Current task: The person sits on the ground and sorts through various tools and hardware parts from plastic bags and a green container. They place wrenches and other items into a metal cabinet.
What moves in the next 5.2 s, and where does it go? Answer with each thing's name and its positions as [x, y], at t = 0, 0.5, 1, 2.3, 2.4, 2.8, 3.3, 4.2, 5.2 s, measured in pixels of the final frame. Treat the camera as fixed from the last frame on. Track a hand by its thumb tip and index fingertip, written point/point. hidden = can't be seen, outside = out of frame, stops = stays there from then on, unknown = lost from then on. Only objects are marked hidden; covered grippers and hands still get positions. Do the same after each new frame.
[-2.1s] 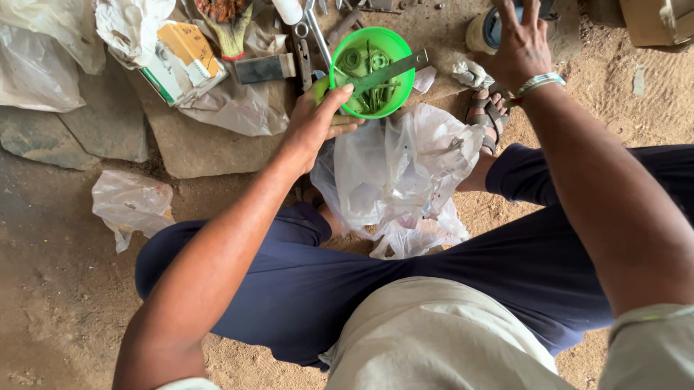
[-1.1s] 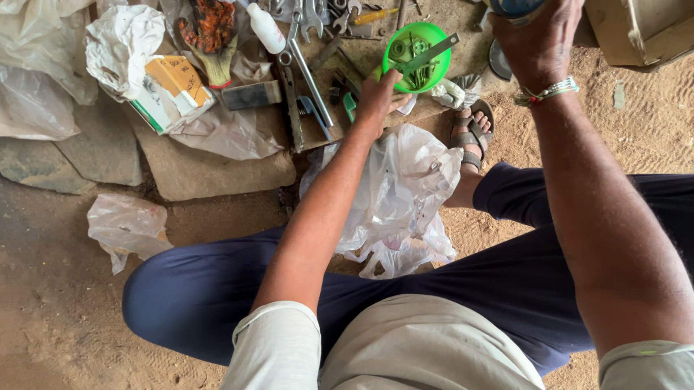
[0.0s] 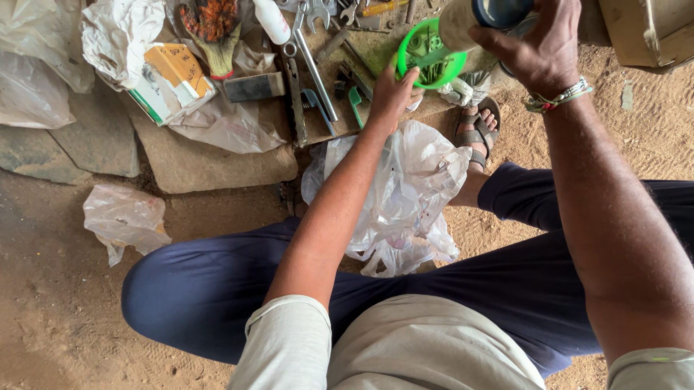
jar with blue lid: hidden hidden [508, 4] [498, 42] stops
small white, green and orange cardboard box: [168, 83] [168, 83] [168, 83] [168, 83] [168, 83] [165, 77] [199, 121] [208, 153] [210, 160]
left hand: [417, 67]/[405, 53] [429, 56]/[432, 38] [425, 56]/[413, 46] unknown

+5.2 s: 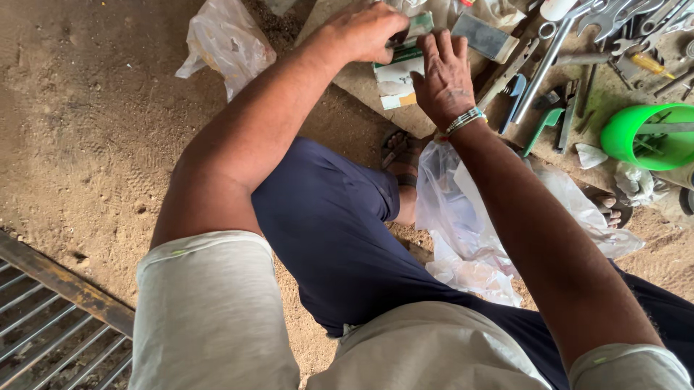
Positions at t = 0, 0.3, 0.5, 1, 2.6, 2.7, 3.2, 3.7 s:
small white, green and orange cardboard box: [401, 67] [401, 66] [402, 66] [405, 67] [422, 71] [423, 71] [429, 72] [420, 66]
left hand: [382, 51]/[390, 34] [386, 51]/[395, 36] [384, 53]/[393, 36] [382, 35]/[394, 31] [387, 58]/[419, 25] [388, 59]/[419, 26] [394, 60]/[427, 28] [385, 52]/[431, 18]
right hand: [417, 76]/[422, 39] [419, 79]/[422, 44] [420, 80]/[426, 44] [406, 107]/[411, 105] [459, 102]/[466, 63] [459, 102]/[467, 64] [454, 112]/[476, 69] [441, 108]/[448, 105]

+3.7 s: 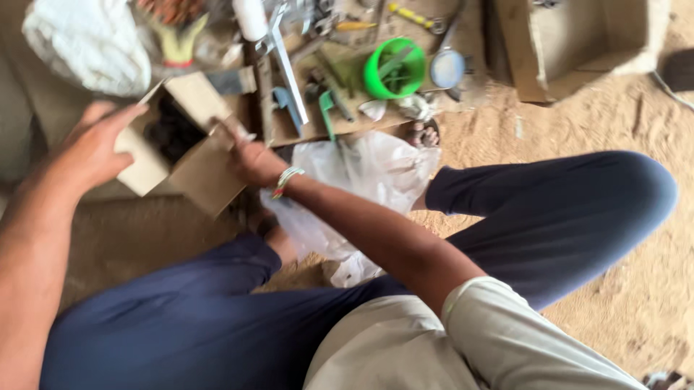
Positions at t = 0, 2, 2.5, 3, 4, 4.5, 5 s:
small white, green and orange cardboard box: [182, 139] [181, 130] [172, 141] [165, 150] [169, 139] [176, 142] [174, 131]
left hand: [127, 156]/[141, 104] [128, 136]/[131, 92] [133, 153]/[153, 97] [133, 140]/[148, 85] [125, 147]/[110, 95] [146, 129]/[127, 104] [150, 126]/[132, 99]
right hand: [237, 154]/[239, 148] [533, 25]/[551, 6] [353, 32]/outside [168, 137]/[172, 101] [328, 146]/[324, 139] [280, 160]/[276, 145] [223, 173]/[189, 159]

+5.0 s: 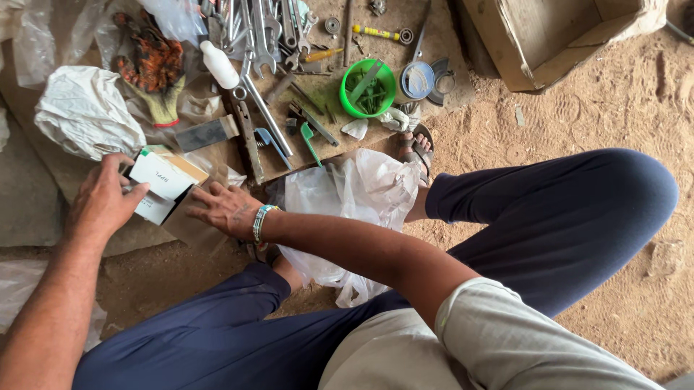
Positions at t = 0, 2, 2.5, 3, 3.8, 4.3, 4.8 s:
small white, green and orange cardboard box: [168, 186] [169, 186] [167, 194] [162, 195] [174, 198] [184, 198] [181, 200]
left hand: [147, 186]/[128, 165] [133, 191]/[128, 164] [138, 191]/[128, 186] [142, 180]/[145, 151] [137, 196]/[149, 155] [144, 201]/[155, 162] [152, 202]/[164, 166]

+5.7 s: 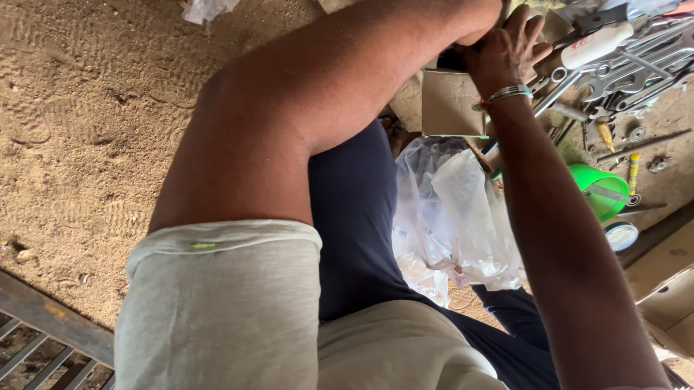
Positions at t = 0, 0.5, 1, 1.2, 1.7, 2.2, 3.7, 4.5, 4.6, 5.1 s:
small white, green and orange cardboard box: [453, 70] [447, 72] [445, 59] [439, 52] [428, 33] [422, 20] [413, 21] [418, 20] [420, 24] [460, 59]
right hand: [461, 50]/[490, 13] [481, 48]/[507, 22] [469, 69]/[473, 48] [476, 95]/[474, 68] [483, 92]/[487, 73] [485, 56]/[542, 8] [487, 50]/[534, 11] [482, 52]/[508, 17] [511, 80]/[521, 57] [486, 264]/[498, 238]

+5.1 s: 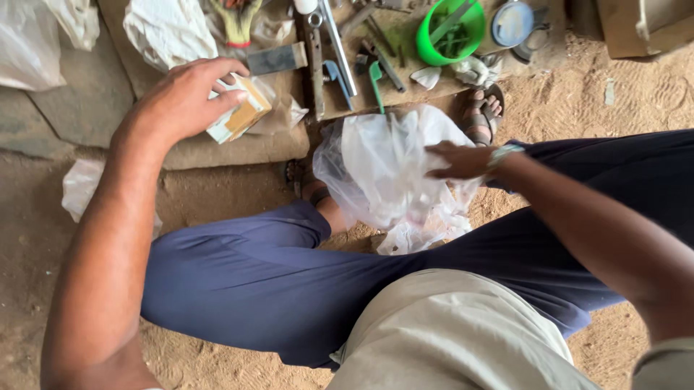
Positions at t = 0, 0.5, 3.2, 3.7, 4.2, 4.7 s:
translucent white plastic bag: [390, 165] [390, 165] [390, 165] [390, 165] [390, 165] [403, 155]
left hand: [240, 94]/[240, 67] [383, 190]/[385, 148] [376, 204]/[395, 170] [383, 177]/[404, 156] [403, 184]/[437, 171] [381, 178]/[383, 173]
right hand: [430, 174]/[427, 143] [447, 69]/[457, 44] unknown

